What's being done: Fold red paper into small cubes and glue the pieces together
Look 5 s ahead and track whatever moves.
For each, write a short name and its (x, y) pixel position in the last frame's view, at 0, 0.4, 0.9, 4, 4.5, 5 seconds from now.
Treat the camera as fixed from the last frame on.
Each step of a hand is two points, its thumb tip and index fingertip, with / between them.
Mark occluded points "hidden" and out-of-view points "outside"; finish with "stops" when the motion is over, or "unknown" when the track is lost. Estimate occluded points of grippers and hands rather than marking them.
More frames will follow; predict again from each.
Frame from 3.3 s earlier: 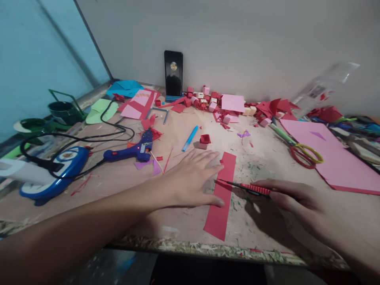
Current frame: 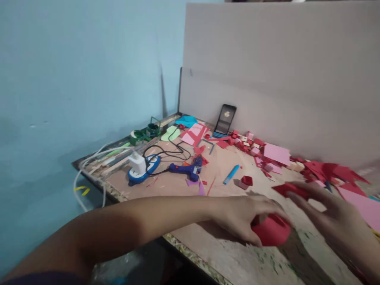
long red paper strip: (272, 230) (265, 238) (255, 250) (258, 194) (266, 197) (276, 199)
short red paper piece: (290, 190) (207, 136) (197, 136) stops
left hand: (261, 247)/(294, 231) outside/(266, 278) outside/(264, 278) (250, 209)/(248, 196) (256, 207)/(253, 198) (265, 198)/(258, 203)
right hand: (289, 192)/(286, 187) (205, 137)/(204, 136) (211, 147)/(208, 144) unknown

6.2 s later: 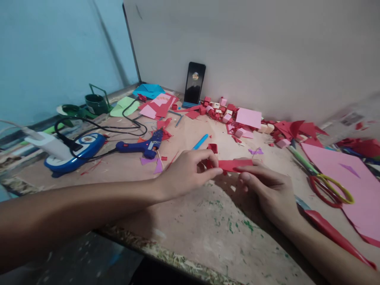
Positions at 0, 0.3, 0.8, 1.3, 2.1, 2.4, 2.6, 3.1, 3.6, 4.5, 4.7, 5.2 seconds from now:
long red paper strip: (234, 165) (232, 167) (231, 167) (228, 171) (226, 172) (226, 172) (226, 173) (227, 175) (228, 181) (231, 175) (233, 174) (229, 171)
left hand: (223, 171)/(217, 174) (221, 170)/(217, 173) (219, 167)/(216, 168) (226, 176)/(223, 176) (221, 172)/(224, 181) (219, 173)/(225, 181) (223, 175)/(225, 181) (224, 176)/(222, 187) (226, 182)/(227, 190) (222, 177)/(224, 183) (223, 176)/(223, 182) (224, 173)/(223, 176)
right hand: (239, 172)/(235, 174) (237, 174)/(235, 170) (242, 171)/(249, 172) (239, 173)/(243, 165) (236, 172)/(234, 181) (237, 172)/(233, 182) (235, 173)/(232, 183) (235, 174)/(232, 185) (226, 181)/(225, 195) (229, 180)/(232, 194) (232, 177)/(234, 193) (239, 170)/(232, 185)

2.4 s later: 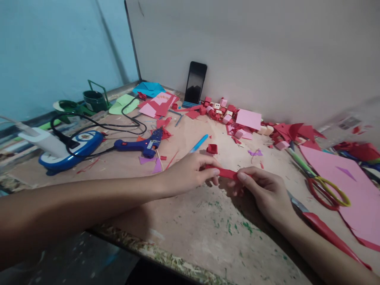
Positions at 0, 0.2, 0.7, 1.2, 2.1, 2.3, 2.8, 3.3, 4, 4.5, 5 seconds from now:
long red paper strip: (226, 173) (225, 174) (226, 176) (227, 182) (230, 176) (232, 175) (229, 172) (237, 176) (243, 179) (236, 172) (234, 173)
left hand: (219, 173)/(224, 182) (222, 176)/(224, 182) (224, 176)/(222, 188) (225, 183)/(227, 192) (222, 178)/(223, 184) (223, 177)/(222, 183) (224, 174)/(222, 177) (227, 175)/(223, 181) (227, 184)/(221, 191) (225, 183)/(215, 192) (227, 180)/(212, 193)
right hand: (236, 173)/(232, 183) (235, 174)/(231, 184) (235, 175)/(231, 186) (225, 182)/(224, 196) (229, 181)/(231, 195) (231, 178)/(233, 194) (238, 171)/(231, 186) (229, 193)/(227, 195) (227, 186)/(225, 194) (243, 170)/(240, 189) (244, 169)/(241, 179)

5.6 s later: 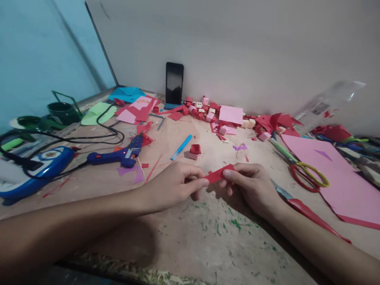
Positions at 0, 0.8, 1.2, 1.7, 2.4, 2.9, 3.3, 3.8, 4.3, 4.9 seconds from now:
long red paper strip: (217, 175) (213, 178) (213, 177) (212, 171) (211, 166) (209, 169) (210, 168) (216, 169) (216, 169) (216, 159)
left hand: (208, 183)/(201, 199) (209, 185)/(200, 201) (210, 185)/(202, 200) (208, 174)/(203, 188) (204, 170)/(206, 164) (198, 172)/(204, 161) (202, 163)/(201, 161) (209, 181)/(205, 162) (208, 178)/(206, 171) (201, 164)/(199, 167)
right hand: (220, 171)/(221, 183) (214, 176)/(212, 187) (214, 174)/(213, 185) (219, 168)/(215, 179) (225, 165)/(218, 166) (224, 167)/(216, 166) (219, 174)/(213, 166) (219, 167)/(216, 174) (220, 168)/(217, 174) (231, 162)/(240, 161)

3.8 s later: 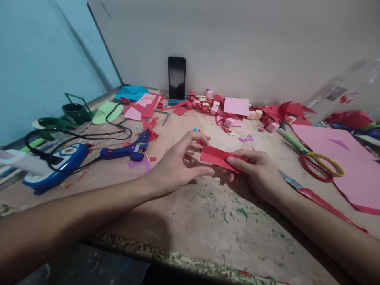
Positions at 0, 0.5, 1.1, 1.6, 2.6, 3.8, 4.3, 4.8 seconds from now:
long red paper strip: (221, 159) (221, 159) (221, 150) (218, 150) (215, 161) (216, 166) (216, 165) (218, 164)
left hand: (215, 171)/(210, 153) (213, 169)/(212, 162) (206, 155)/(204, 158) (206, 156)/(203, 159) (215, 167)/(213, 160) (214, 169)/(214, 174) (215, 170)/(214, 174) (211, 166)/(212, 173)
right hand: (224, 158)/(221, 165) (225, 158)/(223, 165) (236, 151)/(246, 151) (227, 157)/(232, 162) (217, 170)/(218, 156) (216, 169)/(215, 175) stops

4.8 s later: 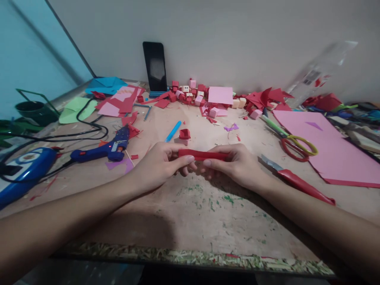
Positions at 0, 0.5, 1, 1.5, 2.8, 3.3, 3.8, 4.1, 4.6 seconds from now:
left hand: (195, 159)/(197, 166) (198, 162)/(197, 169) (195, 159)/(193, 167) (193, 158)/(192, 165) (192, 158)/(194, 163) (194, 159)/(193, 165) (193, 158)/(192, 165) (198, 164)/(194, 174) (192, 152)/(187, 169)
right hand: (200, 163)/(202, 166) (199, 162)/(201, 168) (200, 163)/(199, 165) (201, 166)/(199, 165) (202, 159)/(204, 169) (202, 158)/(204, 167) (201, 159)/(202, 169) (198, 166)/(200, 171) (204, 155)/(203, 168)

